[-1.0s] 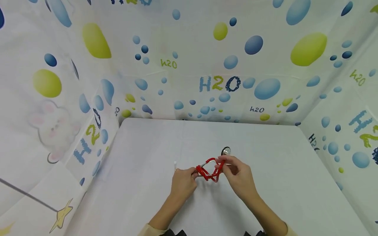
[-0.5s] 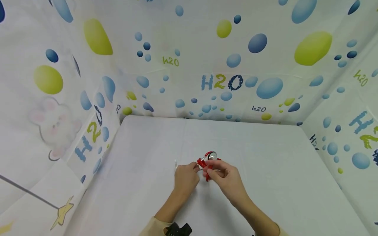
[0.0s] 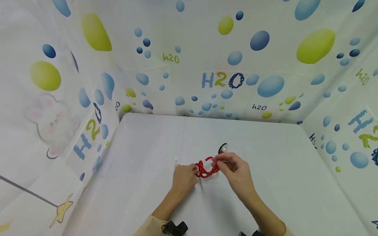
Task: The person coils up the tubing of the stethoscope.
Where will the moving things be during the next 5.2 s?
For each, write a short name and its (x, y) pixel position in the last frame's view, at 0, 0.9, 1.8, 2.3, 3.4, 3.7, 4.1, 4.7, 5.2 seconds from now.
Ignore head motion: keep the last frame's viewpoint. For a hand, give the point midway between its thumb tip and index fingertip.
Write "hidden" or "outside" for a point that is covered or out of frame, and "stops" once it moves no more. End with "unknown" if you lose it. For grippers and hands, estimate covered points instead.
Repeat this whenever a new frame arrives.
red stethoscope: (206, 169) (213, 187) (211, 171) (207, 167) (209, 170) stops
left hand: (191, 171) (200, 184) (196, 170) (192, 168) (194, 171) stops
right hand: (211, 160) (226, 148) (211, 184) (211, 187) (208, 184) (210, 181) (210, 178) stops

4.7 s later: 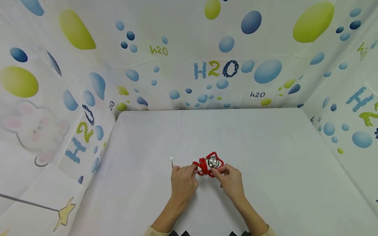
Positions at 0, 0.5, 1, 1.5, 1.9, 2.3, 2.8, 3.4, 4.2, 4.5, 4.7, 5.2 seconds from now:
red stethoscope: (206, 165) (207, 164) (210, 164) (212, 164) (213, 165) (214, 164) (222, 154) stops
left hand: (192, 168) (192, 167) (196, 167) (199, 169) (199, 168) (200, 166) (210, 156) (209, 157) (208, 157) (207, 157) (207, 157) (203, 156)
right hand: (209, 171) (210, 170) (213, 167) (215, 168) (215, 171) (217, 171) (222, 163) (222, 164) (223, 164) stops

